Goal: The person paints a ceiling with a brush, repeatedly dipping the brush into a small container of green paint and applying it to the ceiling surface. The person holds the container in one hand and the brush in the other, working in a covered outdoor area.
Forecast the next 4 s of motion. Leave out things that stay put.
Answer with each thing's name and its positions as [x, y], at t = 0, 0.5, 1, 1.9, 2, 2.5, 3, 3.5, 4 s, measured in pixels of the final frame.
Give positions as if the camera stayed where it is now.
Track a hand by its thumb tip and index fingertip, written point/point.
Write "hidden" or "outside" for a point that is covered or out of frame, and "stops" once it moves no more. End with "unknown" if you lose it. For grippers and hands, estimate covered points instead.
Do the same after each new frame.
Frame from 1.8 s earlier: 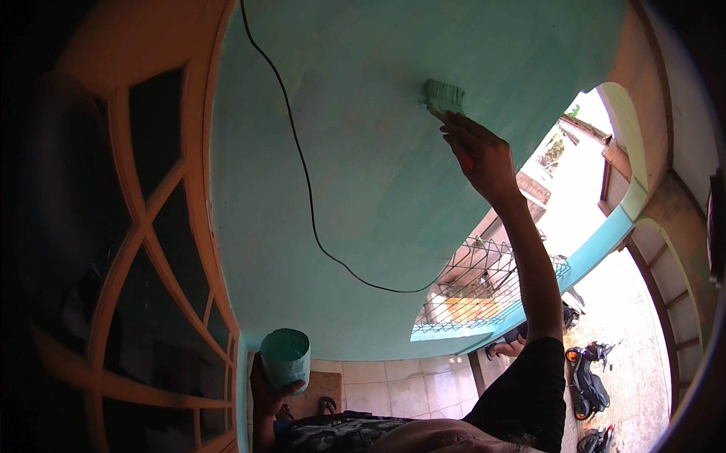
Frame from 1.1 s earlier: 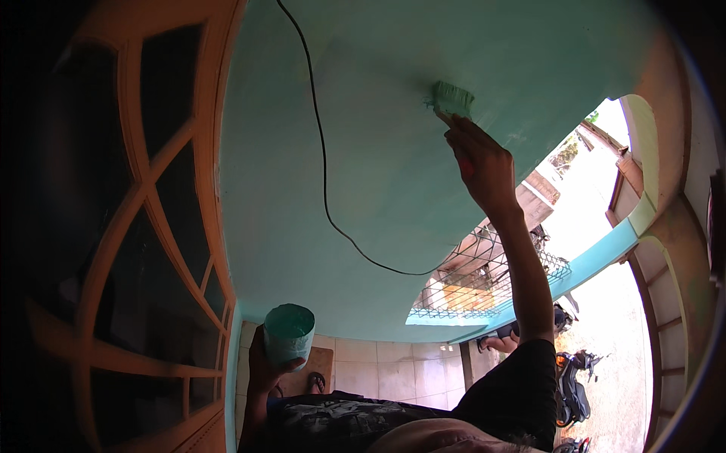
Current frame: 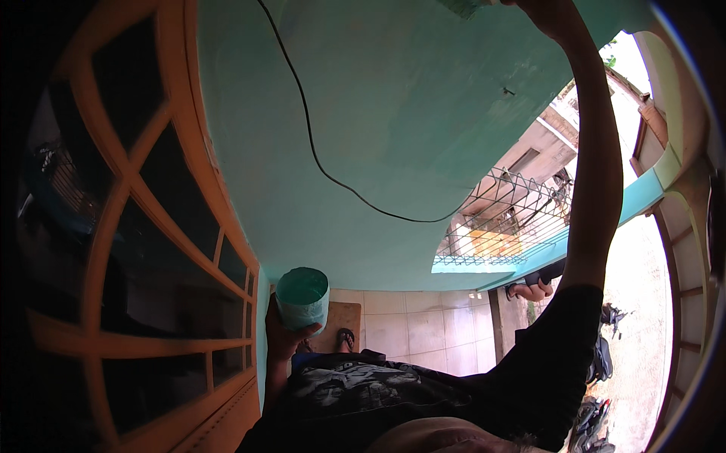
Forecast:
wooden paintbrush with red tip: [471, 6] [417, 93] [414, 86] [370, 144] [362, 173] [365, 164] [369, 155] [380, 126] [355, 186]
small green paint container: [303, 299] [293, 302] [290, 300] [292, 304] [289, 307] [290, 310] [289, 304] [299, 303] [301, 304]
left hand: [321, 327]/[290, 289] [313, 327]/[281, 294] [307, 326]/[279, 290] [313, 330]/[278, 293] [311, 332]/[276, 293] [313, 335]/[278, 298] [311, 330]/[275, 289] [319, 331]/[288, 291] [321, 331]/[289, 292]
right hand: outside [418, 130]/[414, 124] [420, 67]/[418, 53] [370, 175]/[365, 168] [365, 197]/[362, 191] [394, 75]/[393, 75] [370, 185]/[368, 182] [382, 158]/[376, 150] [362, 199]/[354, 190]

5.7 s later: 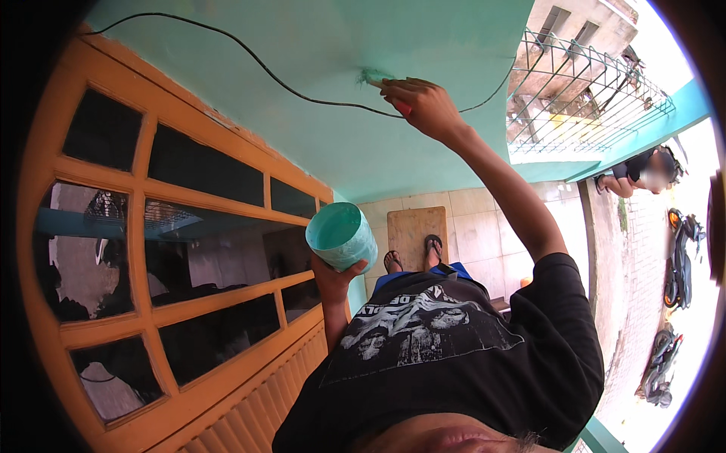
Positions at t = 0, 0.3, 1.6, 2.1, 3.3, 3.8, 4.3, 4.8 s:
wooden paintbrush with red tip: [383, 87] [466, 96] [482, 133] [462, 129] [394, 193] [395, 217] [374, 242] [374, 242]
small green paint container: [341, 238] [352, 235] [411, 179] [393, 196] [348, 255] [350, 263] [363, 259] [366, 261]
left hand: [367, 260]/[329, 226] [376, 254]/[339, 221] [441, 202]/[397, 168] [422, 220]/[376, 189] [370, 281]/[332, 243] [368, 292]/[332, 251] [379, 286]/[343, 246] [383, 286]/[346, 240]
right hand: [396, 102]/[388, 95] [490, 119]/[485, 107] [508, 136]/[500, 133] [494, 129]/[481, 127] [434, 163]/[416, 157] [432, 196]/[420, 177] [386, 248]/[368, 242] [376, 255]/[366, 247]

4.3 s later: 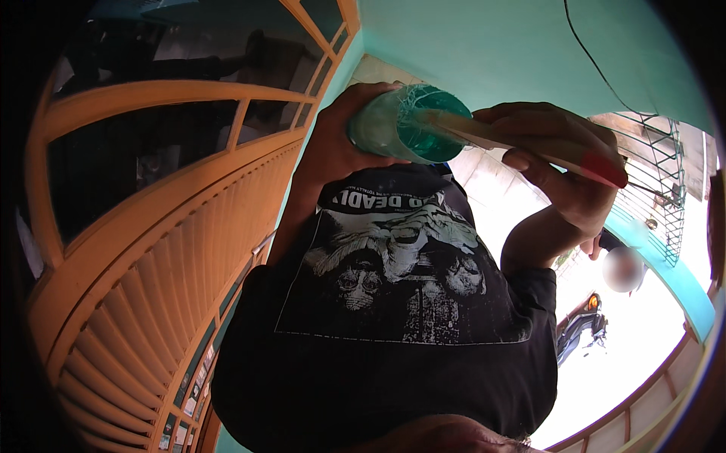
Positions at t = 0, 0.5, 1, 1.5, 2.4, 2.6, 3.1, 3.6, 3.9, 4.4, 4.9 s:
wooden paintbrush with red tip: [499, 136] [481, 129] [446, 116] [481, 116] [489, 99] [487, 93] [496, 65] [498, 57] [496, 53] [499, 54] [494, 58]
small green paint container: [406, 123] [411, 129] [396, 122] [396, 116] [388, 103] [387, 101] [373, 82] [366, 74] stops
left hand: [399, 165]/[397, 91] [406, 170]/[408, 88] [398, 166]/[397, 82] [391, 162]/[382, 79] [388, 151]/[373, 74] [391, 150]/[371, 74] [385, 133]/[351, 61] [381, 127]/[341, 52] stops
right hand: [503, 155]/[496, 130] [468, 146]/[467, 127] [434, 137]/[430, 114] [460, 136]/[453, 110] [510, 112]/[500, 91] [532, 106]/[525, 74] [568, 87]/[561, 59] [565, 90]/[550, 57] [559, 87]/[542, 57] [567, 88]/[549, 59] [558, 93]/[542, 65]

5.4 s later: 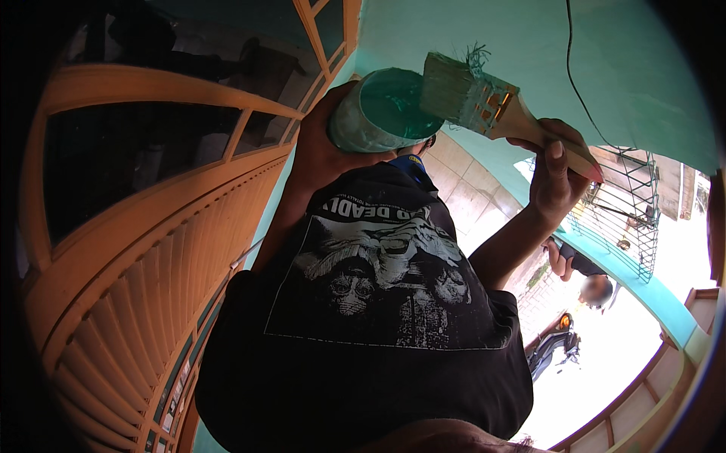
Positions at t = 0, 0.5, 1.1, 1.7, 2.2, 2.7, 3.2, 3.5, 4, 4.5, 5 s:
wooden paintbrush with red tip: [504, 111] [504, 118] [500, 115] [507, 109] [503, 109] [495, 113] [518, 119] [523, 120] [520, 115] [510, 110] [554, 90]
small green paint container: [385, 111] [385, 110] [382, 112] [388, 111] [382, 114] [377, 116] [350, 94] [352, 91] [351, 91] [393, 99] [429, 81]
right hand: [552, 143]/[542, 118] [556, 158]/[549, 126] [552, 148]/[537, 125] [558, 147]/[548, 119] [551, 144]/[542, 117] [538, 137]/[528, 117] [535, 140]/[531, 115] [532, 139]/[529, 116] [539, 139]/[535, 117] [554, 138]/[545, 119] [599, 128]/[580, 105]

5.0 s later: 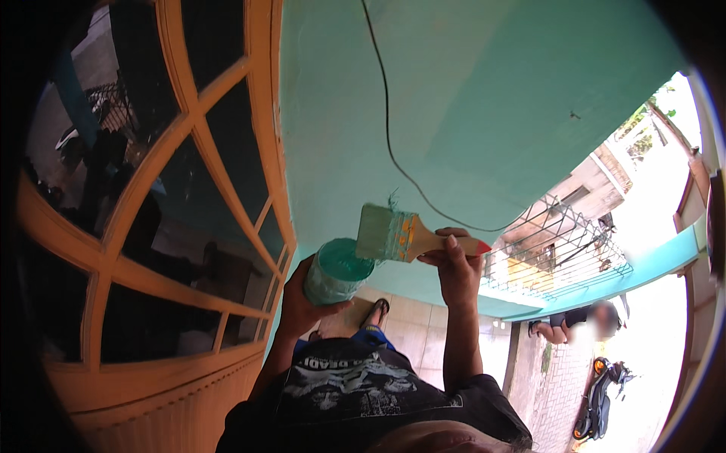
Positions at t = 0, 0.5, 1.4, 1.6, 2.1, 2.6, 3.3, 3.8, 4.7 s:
wooden paintbrush with red tip: [413, 238] [450, 176] hidden outside hidden hidden outside [492, 17] [469, 43]
small green paint container: [338, 272] [354, 251] [320, 296] [319, 296] [314, 299] [312, 300] [315, 302] [311, 306] [307, 308]
left hand: [350, 305]/[325, 254] [364, 293]/[338, 231] [335, 326]/[312, 286] [333, 325]/[312, 285] [331, 326]/[308, 288] [328, 328]/[303, 290] [330, 332]/[306, 292] [326, 334]/[302, 297] [323, 338]/[297, 300]
right hand: [452, 240]/[438, 233] [492, 186]/[473, 177] unknown

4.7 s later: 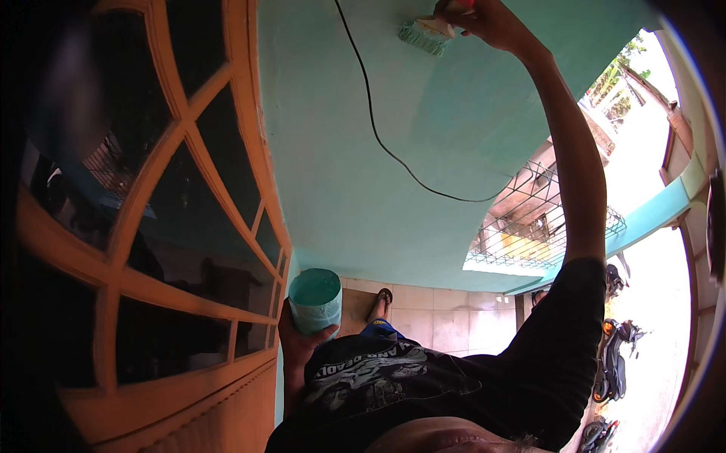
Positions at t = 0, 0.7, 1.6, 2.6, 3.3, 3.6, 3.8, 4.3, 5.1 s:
wooden paintbrush with red tip: [437, 25] [409, 112] [435, 90] [407, 141] [407, 119] [396, 148] [404, 139] [403, 157] outside
small green paint container: [315, 300] [306, 302] [300, 303] [301, 303] [305, 300] [302, 301] [304, 302] [304, 302] [316, 296]
left hand: [336, 327]/[305, 294] [328, 326]/[297, 296] [322, 328]/[287, 298] [324, 329]/[290, 297] [329, 326]/[293, 293] [325, 327]/[290, 294] [327, 328]/[291, 295] [327, 329]/[292, 296] [337, 321]/[306, 289]
right hand: [448, 13]/[447, 12] [421, 132]/[417, 129] [433, 110]/[424, 98] [414, 145]/[410, 140] [417, 146]/[412, 144] [410, 166]/[402, 160] [418, 155]/[408, 146] [414, 176]/[409, 171] outside

